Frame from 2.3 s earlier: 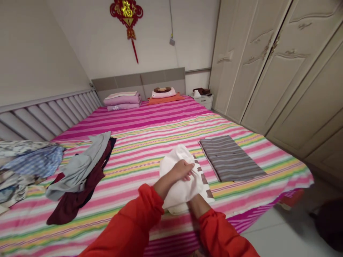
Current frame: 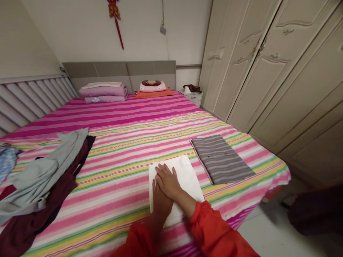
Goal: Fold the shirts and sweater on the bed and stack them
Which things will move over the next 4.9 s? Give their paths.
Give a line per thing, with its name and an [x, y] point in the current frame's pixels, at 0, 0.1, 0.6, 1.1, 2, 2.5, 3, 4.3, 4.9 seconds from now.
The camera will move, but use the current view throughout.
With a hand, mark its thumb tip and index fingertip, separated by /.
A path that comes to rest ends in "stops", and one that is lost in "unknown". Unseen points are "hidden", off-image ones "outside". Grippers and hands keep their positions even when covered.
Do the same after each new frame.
left hand: [170, 184]/[168, 171] [172, 186]/[167, 173] [171, 183]/[170, 173] [162, 167]/[160, 160] [167, 197]/[168, 184] [156, 193]/[152, 188] unknown
right hand: [159, 175]/[157, 166] [163, 171]/[162, 164] [181, 163]/[182, 154] [180, 169]/[179, 162] [187, 193]/[184, 181] [199, 206]/[203, 193] [160, 215]/[155, 197] [162, 181]/[160, 170] [178, 170]/[181, 161]

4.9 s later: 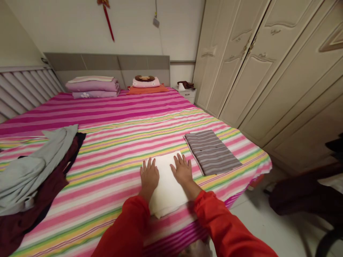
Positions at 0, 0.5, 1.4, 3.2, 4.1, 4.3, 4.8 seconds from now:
white shirt: [168, 183] [167, 180] [211, 160] [213, 152] stops
light grey ribbed sweater: [31, 170] [31, 170] [31, 170] [31, 170] [32, 163] [50, 165] [104, 197]
left hand: [155, 167]/[154, 159] [167, 198]/[166, 183] [199, 165]/[191, 152] [164, 190]/[168, 183] [27, 183]/[19, 175] [92, 188]/[91, 174] outside/[162, 243]
right hand: [172, 164]/[174, 156] [185, 188]/[189, 176] [231, 157]/[226, 154] [168, 184]/[167, 174] [161, 190]/[164, 178] stops

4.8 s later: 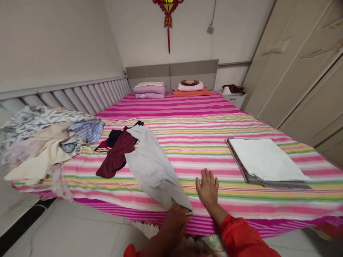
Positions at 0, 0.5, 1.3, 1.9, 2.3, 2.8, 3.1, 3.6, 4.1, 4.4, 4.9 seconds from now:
light grey ribbed sweater: [153, 168] [150, 166] [160, 170] [167, 170] [166, 169] [164, 166] [164, 168] [166, 173] [166, 172] [169, 172] [167, 176]
left hand: [184, 223]/[195, 218] [186, 225]/[195, 221] [182, 223]/[188, 223] [180, 227]/[186, 225] [160, 208]/[158, 200] [159, 185]/[157, 181] [187, 213]/[192, 203] [143, 194]/[146, 189] [146, 189]/[150, 186] [141, 167]/[140, 172] [144, 196]/[132, 197]
right hand: [199, 178]/[202, 170] [168, 192]/[162, 185] [193, 179]/[198, 170] [214, 167]/[215, 170] [217, 179]/[218, 180] [199, 194]/[199, 186] [208, 182]/[206, 187] [206, 189]/[204, 188] [206, 189]/[204, 188] [206, 189]/[204, 188] [202, 193]/[202, 195]

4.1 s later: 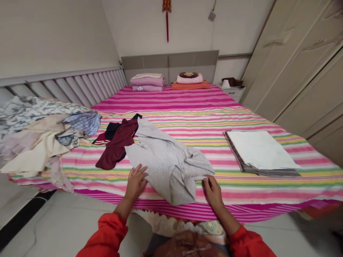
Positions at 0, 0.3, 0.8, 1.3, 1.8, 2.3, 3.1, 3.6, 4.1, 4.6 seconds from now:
light grey ribbed sweater: [165, 163] [169, 162] [167, 166] [168, 169] [169, 167] [169, 166] [169, 168] [169, 167] [166, 169] [168, 174]
left hand: [146, 179]/[150, 176] [141, 158]/[140, 163] [145, 184]/[133, 185] [143, 163]/[145, 167] [147, 178]/[140, 175] [144, 180]/[142, 174] [147, 183]/[139, 182] [137, 175]/[135, 175] [122, 171]/[120, 171] [141, 186]/[132, 178]
right hand: [204, 177]/[202, 177] [204, 178]/[202, 177] [200, 181]/[200, 183] [215, 172]/[218, 178] [218, 183]/[221, 181] [223, 178]/[225, 180] [223, 179]/[226, 177] [227, 174]/[229, 174] [235, 168]/[236, 164] [227, 177]/[227, 171]

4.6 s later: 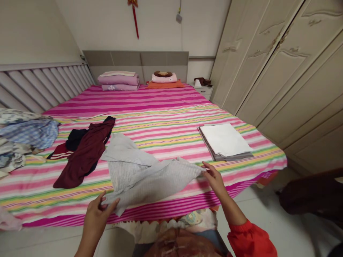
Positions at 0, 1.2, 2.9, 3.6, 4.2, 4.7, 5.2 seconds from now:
light grey ribbed sweater: [147, 178] [150, 186] [153, 178] [151, 173] [146, 175] [135, 182] [157, 193]
left hand: [117, 198]/[107, 192] [106, 226]/[102, 221] [109, 200]/[109, 181] [154, 198]/[155, 187] [143, 201]/[149, 192] unknown
right hand: [202, 170]/[202, 164] [207, 184]/[204, 184] [210, 173]/[208, 166] [191, 171]/[187, 162] [177, 184]/[163, 176] [206, 150]/[207, 151] [187, 157]/[190, 159]

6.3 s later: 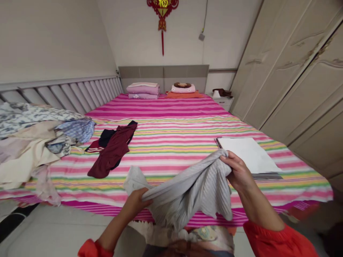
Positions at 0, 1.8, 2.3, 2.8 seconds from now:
light grey ribbed sweater: [185, 191] [176, 165] [175, 157] [172, 161]
left hand: [150, 200]/[152, 195] [131, 159]/[125, 157] [130, 161]/[126, 163] [122, 174]/[121, 172]
right hand: [219, 156]/[219, 155] [229, 180]/[229, 182] [208, 189]/[210, 194] [211, 196]/[209, 195]

